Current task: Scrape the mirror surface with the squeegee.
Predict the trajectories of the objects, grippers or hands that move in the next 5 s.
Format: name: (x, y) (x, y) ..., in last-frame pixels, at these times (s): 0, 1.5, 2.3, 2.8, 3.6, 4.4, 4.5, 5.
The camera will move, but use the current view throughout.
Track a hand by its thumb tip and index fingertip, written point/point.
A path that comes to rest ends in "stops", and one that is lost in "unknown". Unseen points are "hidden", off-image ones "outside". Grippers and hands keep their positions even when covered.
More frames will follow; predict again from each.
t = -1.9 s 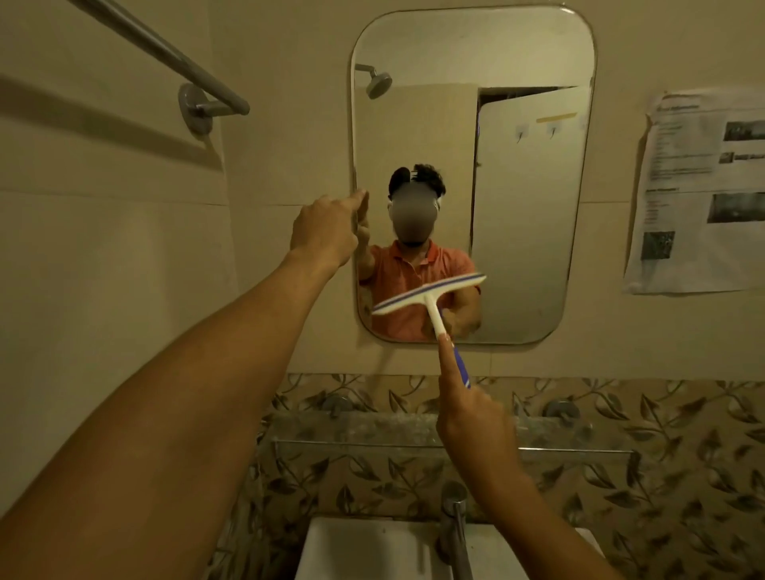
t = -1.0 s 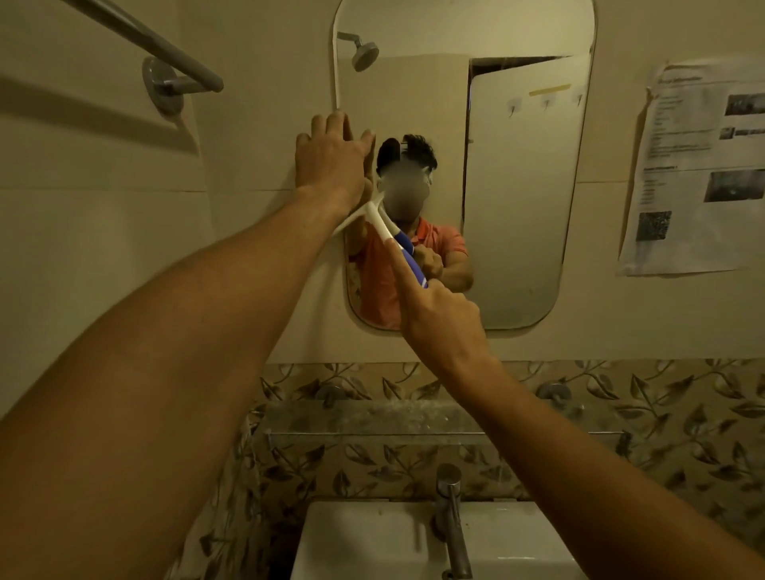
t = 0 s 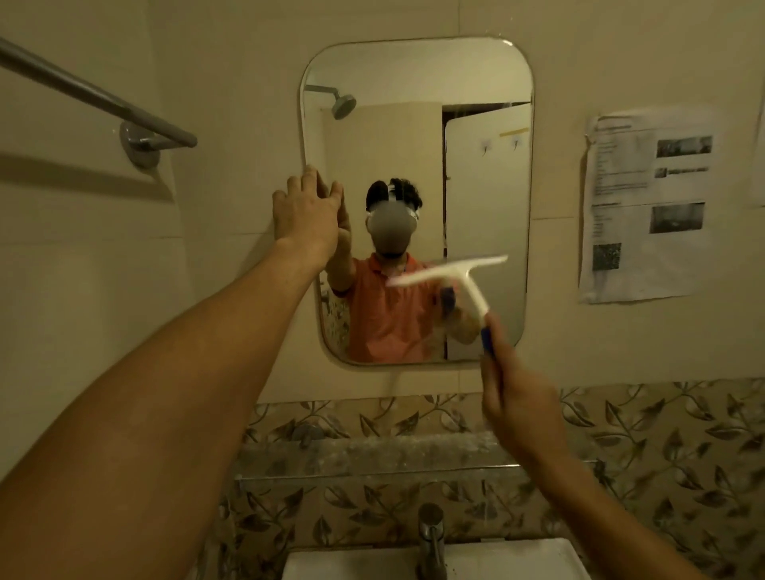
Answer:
white and blue squeegee: (476, 294) (461, 334) (438, 195) (443, 368) (538, 77) (494, 349) (510, 337) (546, 117)
left hand: (325, 232)/(334, 179) (328, 230)/(335, 180) (323, 220)/(315, 172) (337, 237)/(338, 173) (348, 237)/(336, 167) stops
right hand: (484, 360)/(498, 306) (458, 405)/(479, 350) (438, 262)/(452, 198) (444, 444)/(462, 391) (527, 124)/(559, 66) (476, 406)/(506, 361) (491, 386)/(518, 343) (530, 148)/(563, 107)

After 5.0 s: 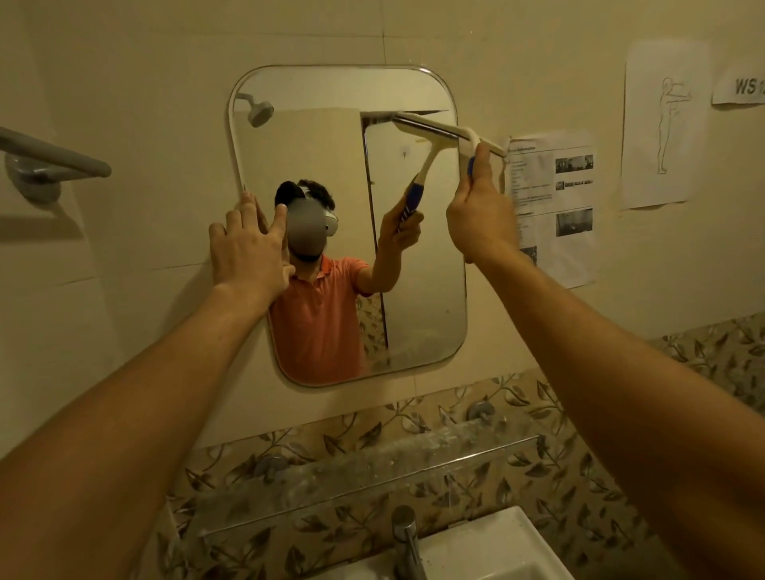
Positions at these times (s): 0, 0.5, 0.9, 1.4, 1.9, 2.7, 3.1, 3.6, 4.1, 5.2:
white and blue squeegee: (475, 146) (446, 308) (439, 374) (465, 308) (414, 386) (418, 273) (422, 338) (423, 414) (401, 365) (460, 361)
right hand: (464, 174)/(488, 138) (429, 357)/(456, 315) (429, 421)/(450, 380) (447, 341)/(476, 313) (390, 425)/(421, 392) (420, 328)/(434, 283) (420, 398)/(439, 356) (426, 481)/(441, 432) (406, 432)/(419, 382) (468, 424)/(480, 379)

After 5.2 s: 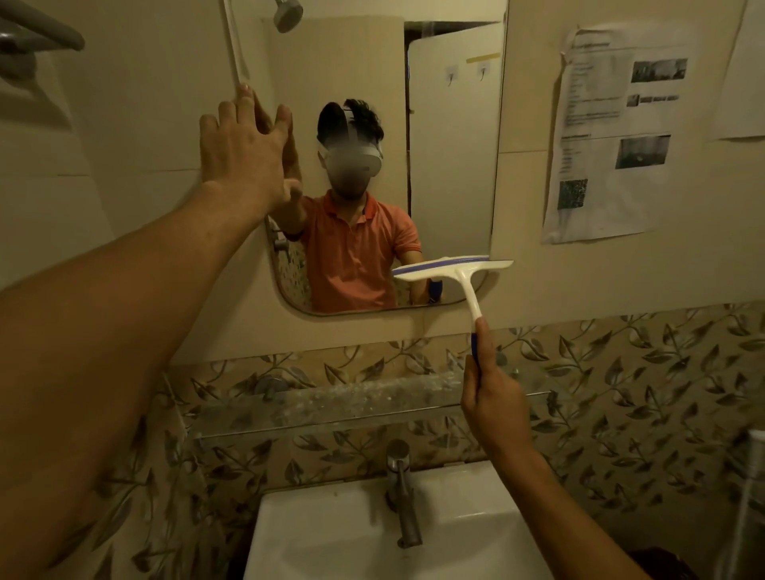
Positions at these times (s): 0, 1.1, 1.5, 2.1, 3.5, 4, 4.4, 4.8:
white and blue squeegee: (471, 297) outside outside (408, 210) outside (404, 243) (401, 316) outside
left hand: (300, 186)/(284, 99) (293, 170)/(251, 64) (288, 176)/(243, 74) (288, 186)/(241, 77) (286, 174)/(242, 66) (288, 182)/(242, 77) (290, 181)/(246, 79) (285, 169)/(242, 77)
right hand: (470, 364)/(490, 318) (449, 55)/outside outside (401, 282)/(422, 221) (441, 32)/outside (383, 313)/(414, 260) (386, 381)/(408, 324) (339, 10)/outside

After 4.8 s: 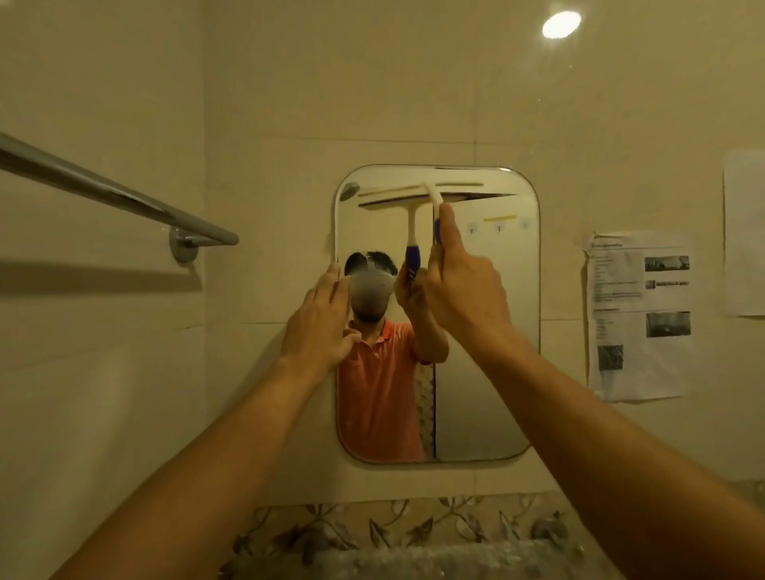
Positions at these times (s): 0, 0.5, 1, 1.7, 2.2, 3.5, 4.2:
white and blue squeegee: (436, 200) (425, 242) (438, 448) (419, 280) (390, 194) (423, 500) (413, 181)
left hand: (366, 336)/(344, 270) (350, 343)/(330, 291) (318, 349)/(331, 294) (301, 336)/(330, 286) (298, 337)/(328, 286) (342, 335)/(327, 275) (316, 323)/(312, 268)
right hand: (435, 247)/(453, 195) (412, 308)/(438, 246) (441, 547)/(455, 479) (413, 340)/(432, 288) (387, 258)/(405, 198) outside/(439, 534) (410, 235)/(426, 178)

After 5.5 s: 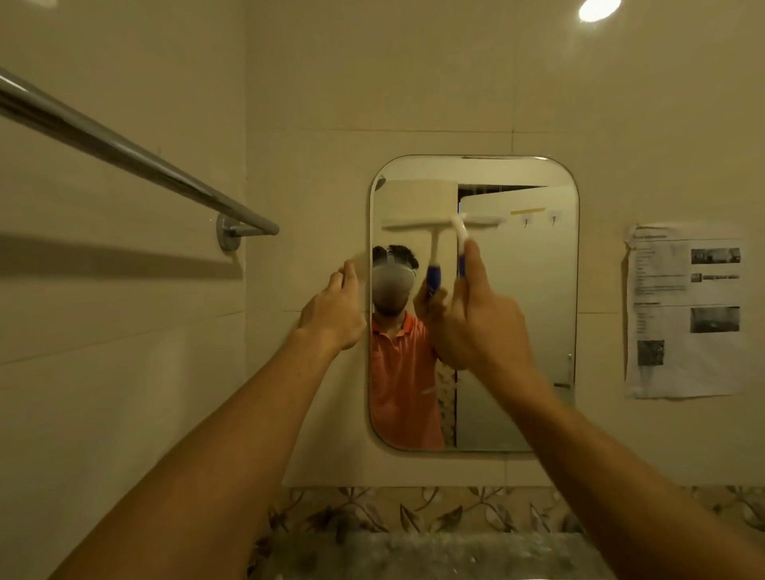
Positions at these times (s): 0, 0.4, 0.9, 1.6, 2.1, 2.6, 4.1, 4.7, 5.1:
white and blue squeegee: (461, 234) (442, 165) (440, 317) (468, 213) (441, 256) (435, 392) (480, 376) (549, 290) (533, 182)
left hand: (353, 312)/(345, 256) (351, 312)/(344, 256) (348, 315)/(343, 256) (350, 316)/(341, 256) (347, 316)/(342, 259) (342, 320)/(366, 263) (362, 312)/(378, 267) stops
right hand: (451, 279)/(470, 236) (438, 228)/(455, 165) (429, 387)/(454, 331) (463, 258)/(485, 211) (422, 321)/(451, 265) (431, 488)/(445, 423) (475, 451)/(496, 399) (542, 343)/(563, 300) (527, 233)/(549, 183)

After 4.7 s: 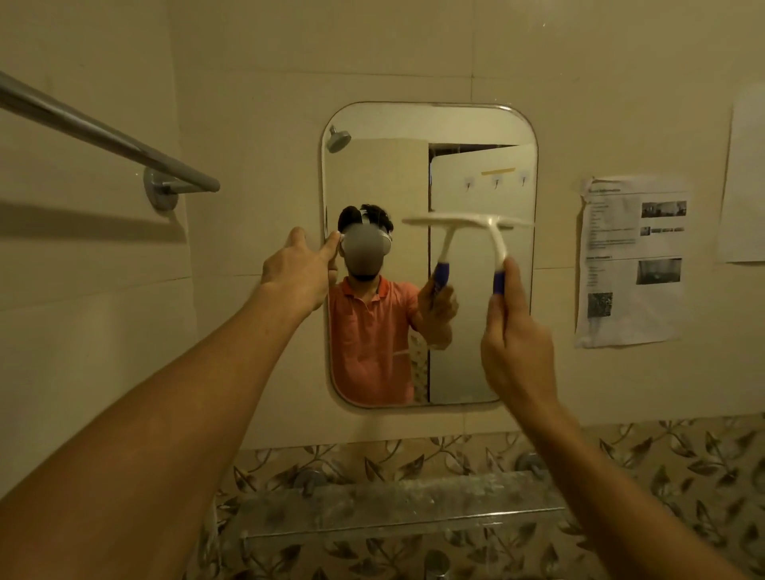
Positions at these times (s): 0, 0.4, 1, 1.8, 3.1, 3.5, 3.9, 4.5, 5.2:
white and blue squeegee: (500, 244) (487, 130) (480, 326) (531, 132) (509, 372) (542, 250) (515, 330) (495, 430) (520, 497)
left hand: (313, 275)/(334, 226) (314, 274)/(332, 225) (310, 283)/(332, 228) (306, 279)/(334, 226) (310, 284)/(332, 232) (312, 286)/(334, 233) (317, 286)/(334, 235) (325, 292)/(333, 237) (322, 295)/(335, 234)
right hand: (492, 297)/(513, 253) (481, 185)/(503, 131) (472, 394)/(496, 346) (529, 175)/(549, 128) (500, 444)/(523, 396) (535, 297)/(558, 256) (500, 394)/(527, 350) (485, 504)/(510, 458) outside/(514, 529)

